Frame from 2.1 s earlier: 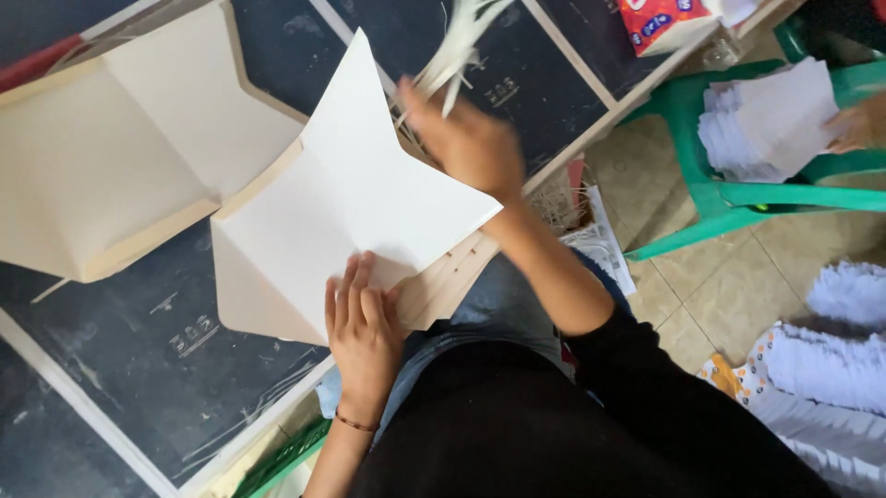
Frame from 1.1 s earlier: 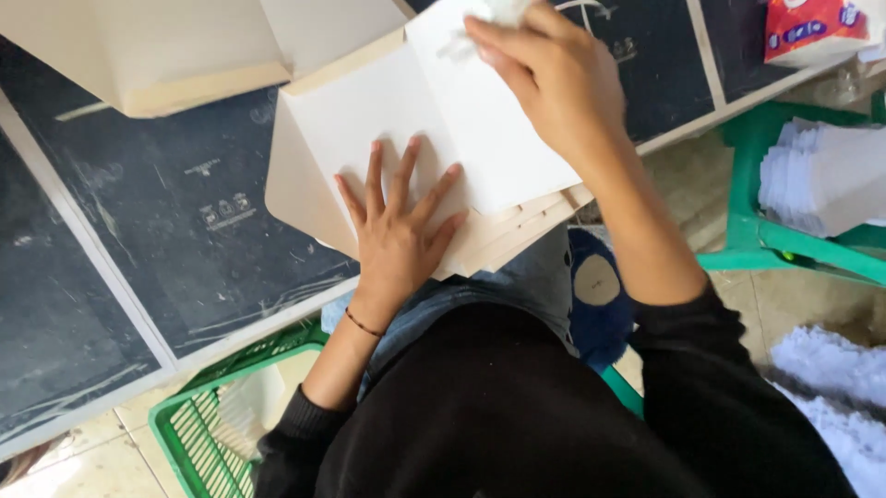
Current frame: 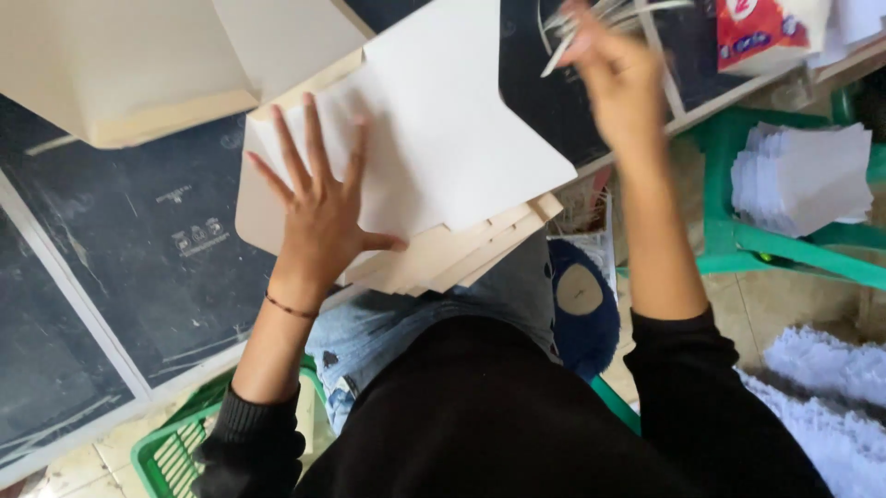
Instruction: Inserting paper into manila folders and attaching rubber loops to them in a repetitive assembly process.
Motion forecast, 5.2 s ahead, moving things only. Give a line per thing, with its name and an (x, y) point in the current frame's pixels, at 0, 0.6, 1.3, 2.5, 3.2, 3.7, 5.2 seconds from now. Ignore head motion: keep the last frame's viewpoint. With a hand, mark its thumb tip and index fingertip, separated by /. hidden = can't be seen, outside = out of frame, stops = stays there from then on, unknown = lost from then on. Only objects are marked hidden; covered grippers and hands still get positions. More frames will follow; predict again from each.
cream paper envelope: (401, 138) (409, 183) (396, 180) hidden hidden hidden hidden
cream paper envelope: (159, 55) (159, 55) (212, 70) (380, 143) (433, 125) (440, 119) (470, 130)
thick bunch of white paper strips: (595, 25) (456, 89) (456, 92) (390, 7) (523, 179) (522, 184) hidden
left hand: (409, 253)/(364, 119) (412, 213)/(410, 147) (192, 97)/(193, 117) (435, 221)/(417, 168) (450, 222)/(435, 168) (450, 222)/(435, 169) (426, 241)/(434, 180)
right hand: (576, 41)/(563, 62) (413, 159)/(392, 122) (405, 164)/(396, 129) (374, 71)/(366, 46) (500, 242)/(485, 212) (501, 240)/(484, 211) (676, 165)/(725, 169)

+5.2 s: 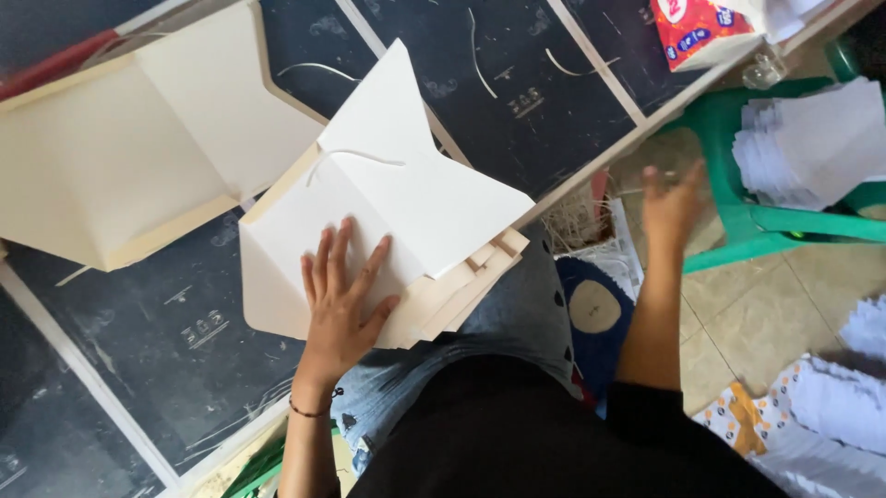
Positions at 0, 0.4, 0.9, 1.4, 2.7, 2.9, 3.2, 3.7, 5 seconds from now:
cream paper envelope: (374, 208) (364, 210) (368, 214) (364, 215) (366, 242) stops
small dark cutter: hidden (446, 149) (452, 115) (478, 99) (370, 238) (368, 239) (364, 241) stops
left hand: (397, 297)/(390, 240) (395, 294)/(385, 239) (377, 299)/(380, 242) (390, 311)/(318, 193) (379, 227)/(357, 184) (382, 222)/(362, 178) (385, 231)/(362, 172) (364, 195)/(355, 143) (192, 225)/(179, 207)
right hand: (650, 170)/(701, 164) (457, 163)/(430, 122) (481, 109)/(479, 92) (450, 118)/(424, 117) (378, 224)/(367, 192) (382, 221)/(372, 191) (383, 221)/(367, 189) (339, 256)/(362, 198) (351, 249)/(358, 194)

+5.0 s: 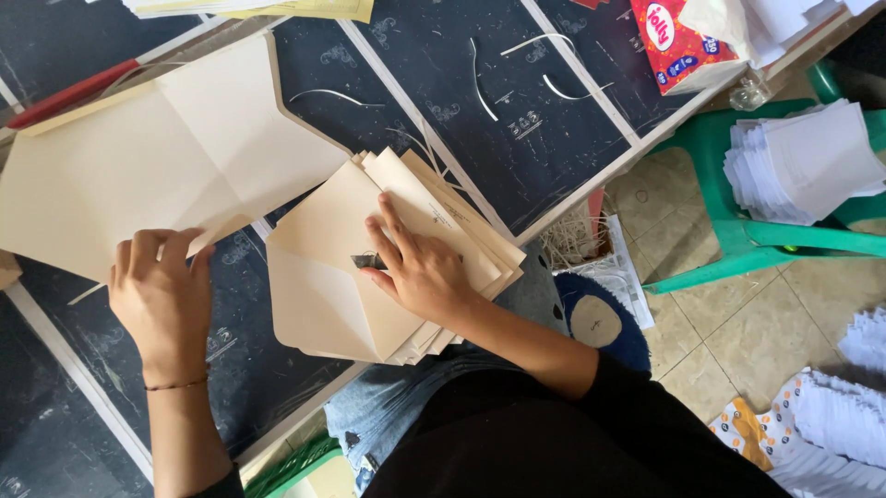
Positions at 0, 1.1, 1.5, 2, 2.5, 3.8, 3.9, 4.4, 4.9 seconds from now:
cream paper envelope: (169, 163) (391, 214) (398, 226) (391, 229) (383, 241) (396, 229) stops
small dark cutter: (368, 261) hidden hidden (512, 131) (416, 196) (493, 286) (497, 288) (559, 202) (508, 150)
left hand: (206, 249)/(195, 231) (392, 325)/(389, 316) (404, 339)/(401, 336) (404, 327)/(402, 331) (433, 305)/(418, 258) (445, 295)/(424, 250) (444, 293)/(424, 249) (403, 317)/(421, 256) (428, 310)/(354, 213)
right hand: (361, 270)/(369, 218) (388, 246)/(381, 235) (418, 210)/(409, 191) (511, 141)/(503, 114) (423, 213)/(405, 194) (509, 289)/(473, 276) (514, 295)/(476, 280) (568, 214)/(546, 183) (515, 145)/(487, 127)

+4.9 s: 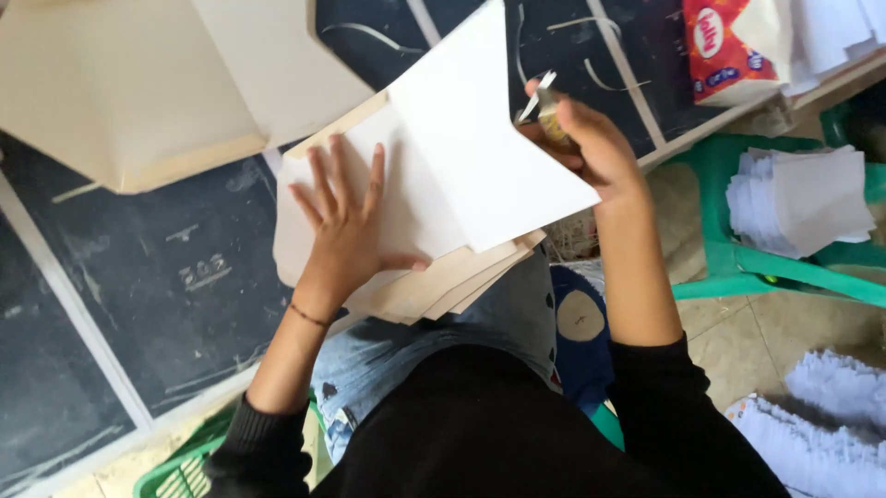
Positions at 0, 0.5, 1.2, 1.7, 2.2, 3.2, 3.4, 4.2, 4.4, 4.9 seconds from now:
cream paper envelope: (422, 173) (397, 212) (405, 236) hidden hidden hidden hidden hidden hidden hidden
cream paper envelope: (173, 76) (173, 76) (271, 120) (397, 181) (380, 185) (386, 179) (391, 179) (396, 209) stops
cream paper envelope: hidden hidden hidden (157, 133) (157, 133) (157, 133) (157, 133) (157, 133) (157, 133) (303, 140)
small dark cutter: (551, 118) (401, 179) (416, 186) hidden hidden hidden hidden (407, 180) (407, 177) hidden
thin bunch of white paper strips: (537, 97) (442, 134) (424, 156) (601, 14) (427, 56) (510, 170) (614, 115) (418, 151) (422, 143) (424, 185)
left hand: (436, 269)/(379, 154) (404, 243)/(392, 188) (261, 217)/(260, 213) (373, 282)/(398, 277) (408, 252)/(400, 220) (372, 277)/(407, 222) (387, 278)/(376, 180) (416, 226)/(399, 167) (275, 168)/(284, 144) (346, 220)/(318, 178)
right hand: (562, 112)/(532, 91) (406, 190)/(386, 162) (405, 191)/(388, 164) (555, 53)/(543, 8) (392, 97)/(374, 68) (491, 226)/(471, 214) (636, 62)/(626, 47) (398, 190)/(386, 167) (407, 188)/(389, 165) (424, 198)/(425, 214)

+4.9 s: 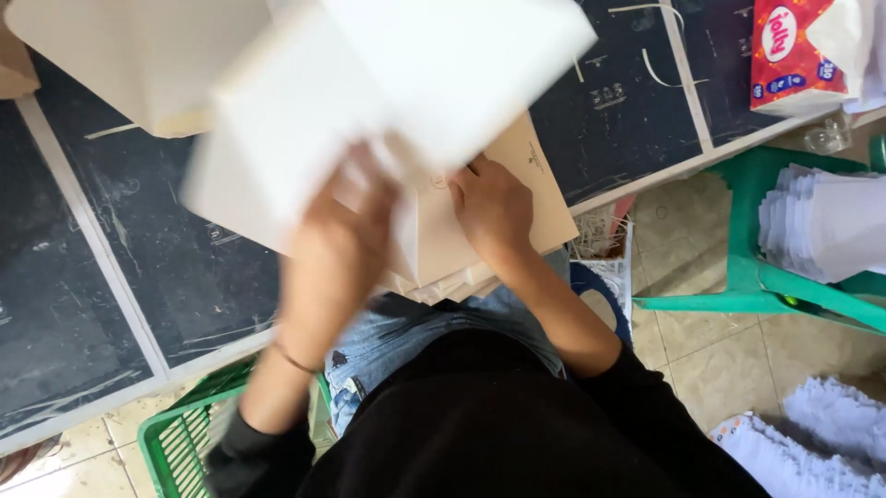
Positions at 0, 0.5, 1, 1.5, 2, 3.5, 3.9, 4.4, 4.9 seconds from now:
cream paper envelope: (381, 97) (424, 163) (421, 163) (430, 157) (436, 152) (438, 187) (438, 187) hidden hidden
cream paper envelope: (152, 55) (152, 55) (152, 55) (152, 55) (152, 55) (227, 6) outside (452, 146) (441, 166)
small dark cutter: hidden hidden hidden (521, 235) (523, 232) (453, 163) (452, 165) (602, 75) (456, 97)
thin bunch of white paper strips: (464, 163) (607, 2) (471, 16) (538, 198) (553, 208) (473, 122) (468, 124) (653, 56) (487, 47)
left hand: (389, 190)/(368, 143) (445, 240)/(443, 245) (456, 234)/(455, 204) (461, 237)/(463, 201) (451, 245)/(465, 209) (291, 127)/(281, 92) (246, 92)/(252, 91) (463, 249)/(453, 254) (453, 240)/(458, 203)
right hand: (462, 176)/(461, 194) (568, 46)/(556, 5) (435, 54)/(419, 26) (514, 242)/(497, 219) (518, 240)/(502, 222) (440, 173)/(428, 142) (445, 171)/(428, 141) (611, 71)/(617, 28) (470, 117)/(447, 80)

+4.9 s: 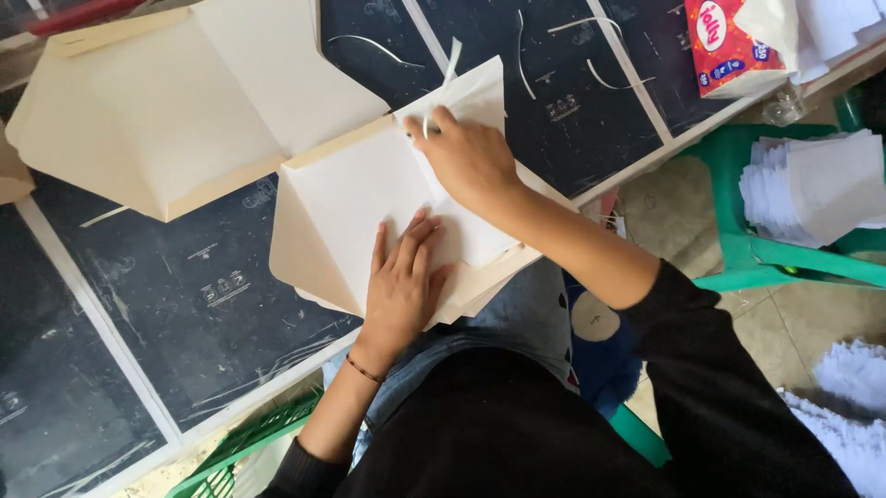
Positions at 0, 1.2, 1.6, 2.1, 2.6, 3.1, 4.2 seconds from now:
cream paper envelope: (408, 201) (418, 188) (445, 187) (413, 209) (416, 212) (416, 212) hidden
cream paper envelope: (201, 104) (201, 104) (201, 104) (201, 104) (201, 104) (329, 106) (420, 183)
small dark cutter: (422, 131) (503, 235) (474, 211) (433, 178) (425, 197) (436, 197) hidden
thin bunch of white paper strips: (443, 83) (540, 187) (600, 79) (475, 127) (455, 147) (452, 157) (453, 56)
left hand: (440, 265)/(438, 229) (409, 292)/(440, 230) (428, 288)/(383, 166) (406, 246)/(381, 202) (257, 189)/(257, 149) (337, 226)/(332, 185) (446, 253)/(439, 216)
right hand: (439, 147)/(411, 117) (519, 255)/(481, 226) (560, 120)/(555, 88) (434, 191)/(414, 158) (422, 208)/(410, 182) (419, 206)/(411, 176) (448, 86)/(431, 57)

